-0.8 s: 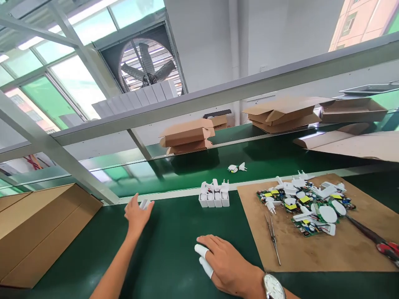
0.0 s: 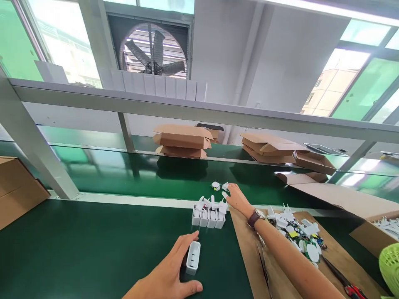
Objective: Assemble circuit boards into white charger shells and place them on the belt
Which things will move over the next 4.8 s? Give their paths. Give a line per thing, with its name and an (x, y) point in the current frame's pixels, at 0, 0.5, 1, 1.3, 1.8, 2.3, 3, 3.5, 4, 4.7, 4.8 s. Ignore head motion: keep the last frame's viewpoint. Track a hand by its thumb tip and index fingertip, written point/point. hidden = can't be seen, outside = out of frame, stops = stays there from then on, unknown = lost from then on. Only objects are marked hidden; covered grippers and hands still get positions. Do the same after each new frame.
white charger shell: (193, 257) (190, 259) (192, 253) (193, 253) (197, 246) (199, 252) (202, 251) (205, 252) (201, 258) (200, 252) (203, 252)
circuit board with white plug cap: (219, 186) (229, 184) (210, 262) (211, 259) (214, 247) (206, 255) (208, 253) (208, 254) (199, 264) (188, 254) (189, 257)
left hand: (197, 284)/(196, 232) (194, 283)/(197, 233) (192, 262)/(192, 229) (191, 265)/(191, 228) (189, 259)/(187, 223) (191, 260)/(196, 233) (192, 262)/(197, 230) (194, 263)/(198, 231) (190, 261)/(195, 230) (198, 270)/(188, 224) (198, 271)/(187, 224)
right hand: (228, 195)/(222, 189) (231, 188)/(228, 181) (218, 254)/(216, 262) (219, 266)/(209, 242) (222, 258)/(220, 236) (220, 269)/(210, 247) (217, 266)/(212, 241) (214, 268)/(208, 244) (209, 260)/(197, 248) (205, 263)/(194, 259) (205, 262)/(196, 256)

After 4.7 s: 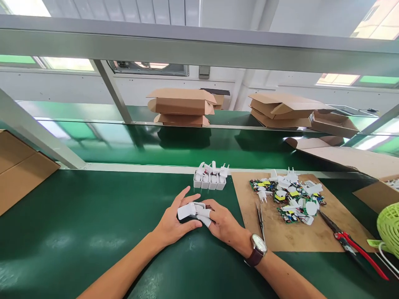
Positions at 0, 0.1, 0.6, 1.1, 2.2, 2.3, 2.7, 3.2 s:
white charger with board fitted: (198, 179) (198, 179) (198, 179) (198, 179) (198, 179) (198, 179) (198, 179) (196, 167)
white charger shell: (198, 210) (198, 211) (199, 209) (200, 211) (201, 214) (198, 212) (183, 185) (188, 167)
circuit board with white plug cap: (190, 211) (190, 213) (190, 211) (190, 212) (201, 197) (201, 196) (180, 176) (187, 157)
row of white chargers with plug caps: (213, 179) (213, 179) (213, 179) (213, 179) (213, 179) (213, 179) (213, 179) (210, 167)
left hand: (199, 222)/(188, 187) (199, 223)/(187, 187) (192, 212)/(191, 200) (193, 213)/(191, 197) (200, 223)/(194, 196) (198, 220)/(193, 194) (185, 193)/(177, 174) (188, 173)/(184, 159)
right hand: (205, 217)/(195, 214) (206, 216)/(197, 212) (203, 217)/(197, 208) (203, 216)/(199, 206) (204, 208)/(196, 206) (206, 207)/(197, 203) (224, 194)/(222, 183) unknown

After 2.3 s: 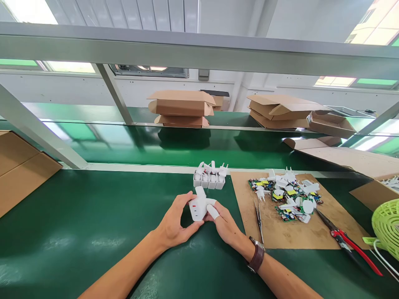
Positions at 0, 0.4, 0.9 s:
white charger with board fitted: (198, 177) (198, 177) (195, 166)
white charger shell: (197, 209) (183, 184) (188, 166)
circuit board with white plug cap: (201, 194) (180, 175) (187, 157)
row of white chargers with plug caps: (213, 179) (213, 179) (209, 167)
left hand: (197, 217)/(192, 192) (184, 191)/(177, 173) (188, 172)/(184, 159)
right hand: (205, 205)/(197, 201) (222, 193)/(221, 182) unknown

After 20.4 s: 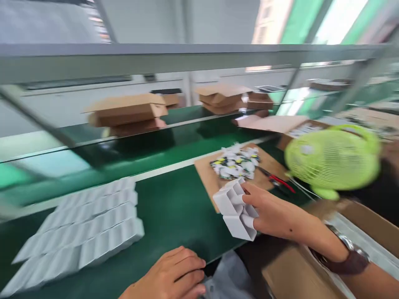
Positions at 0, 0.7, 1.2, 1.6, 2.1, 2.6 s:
bunch of empty white charger shells: (236, 209) (136, 204) (128, 203) (120, 208) stops
left hand: (196, 285)/(202, 277) (19, 256)/(20, 245) (74, 203)/(74, 204) (81, 247)/(79, 224) (131, 248)/(134, 238) outside
right hand: (252, 214)/(239, 212) (148, 191)/(144, 191) (135, 215)/(136, 190) (131, 194)/(137, 178) (114, 185)/(111, 182) (153, 186)/(153, 186)

